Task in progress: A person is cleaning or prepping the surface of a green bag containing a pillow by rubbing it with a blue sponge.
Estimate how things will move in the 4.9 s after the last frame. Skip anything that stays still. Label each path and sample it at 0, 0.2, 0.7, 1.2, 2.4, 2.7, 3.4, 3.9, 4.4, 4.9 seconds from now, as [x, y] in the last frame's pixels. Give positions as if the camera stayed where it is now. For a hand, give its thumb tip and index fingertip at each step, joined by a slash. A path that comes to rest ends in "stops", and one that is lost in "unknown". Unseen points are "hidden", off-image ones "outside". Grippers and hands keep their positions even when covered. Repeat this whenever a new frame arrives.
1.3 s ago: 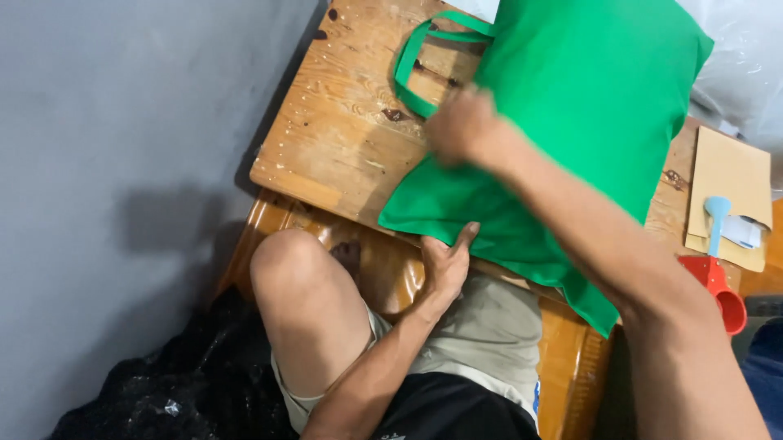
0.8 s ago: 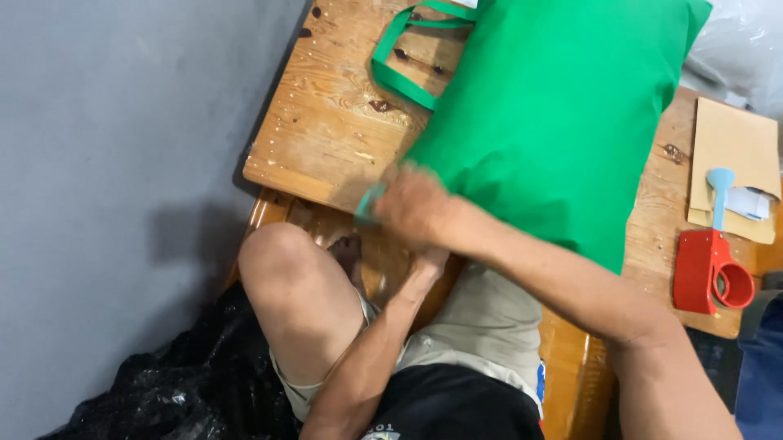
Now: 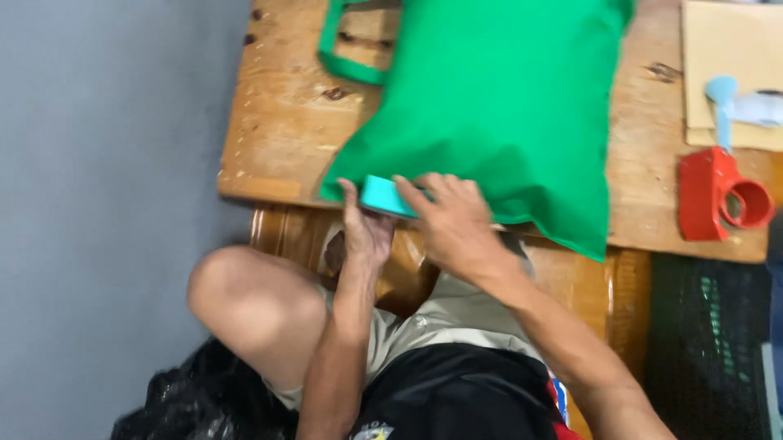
green tote bag with pillow: [495, 92] [495, 100] [506, 97] [511, 98] [518, 58] [516, 70] [486, 48] [477, 50] [498, 74] [517, 85]
turquoise sponge: [394, 198] [400, 182] [474, 197] [668, 259] [524, 256] [473, 162] [409, 99] [387, 106] [508, 311] [403, 54]
left hand: [321, 180]/[357, 161] [369, 177]/[392, 177] [445, 196]/[447, 194] [436, 191]/[442, 191] [487, 223]/[485, 214] [429, 176]/[416, 176] [350, 23]/[340, 59] [328, 22]/[336, 48] [323, 31]/[334, 46] [330, 26]/[332, 28]
right hand: [414, 225]/[392, 185] [405, 204]/[396, 176] [460, 222]/[495, 193] [625, 258]/[672, 262] [542, 266]/[513, 234] [493, 171]/[468, 138] [424, 94]/[411, 77] [390, 104]/[392, 102] [547, 305]/[505, 302] [437, 47]/[422, 37]

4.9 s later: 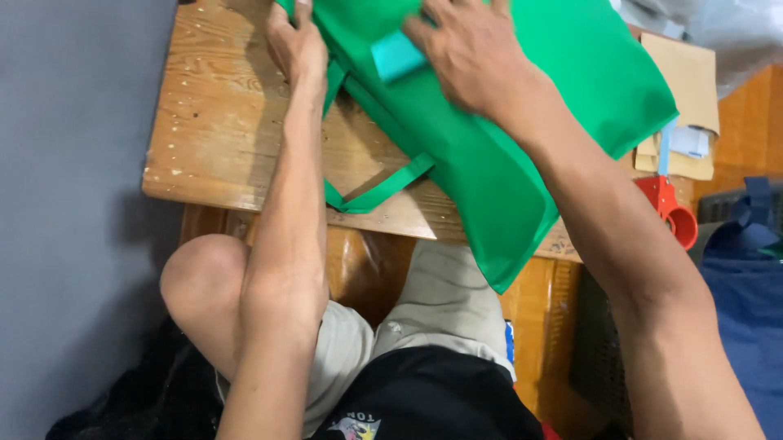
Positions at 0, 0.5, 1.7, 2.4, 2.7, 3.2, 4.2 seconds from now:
green tote bag with pillow: [502, 98] [487, 89] [524, 63] [545, 52] [537, 49] [519, 41] [497, 80]
turquoise sponge: [404, 54] [503, 322] [543, 266] [773, 148] [666, 86] [639, 92] [639, 92]
light blue plastic scoop: [666, 144] [666, 144] [666, 144] [666, 144] [666, 144] [666, 144] [705, 91]
left hand: outside outside [497, 40]/outside [519, 142]/[527, 46] [487, 157]/[498, 73] [487, 136]/[409, 64] [373, 199]/[350, 191]
right hand: [441, 51]/[424, 37] [543, 324]/[504, 292] [540, 295]/[552, 261] [732, 160]/[774, 160] [660, 104]/[668, 105] [652, 100]/[658, 78] [679, 133]/[681, 125]

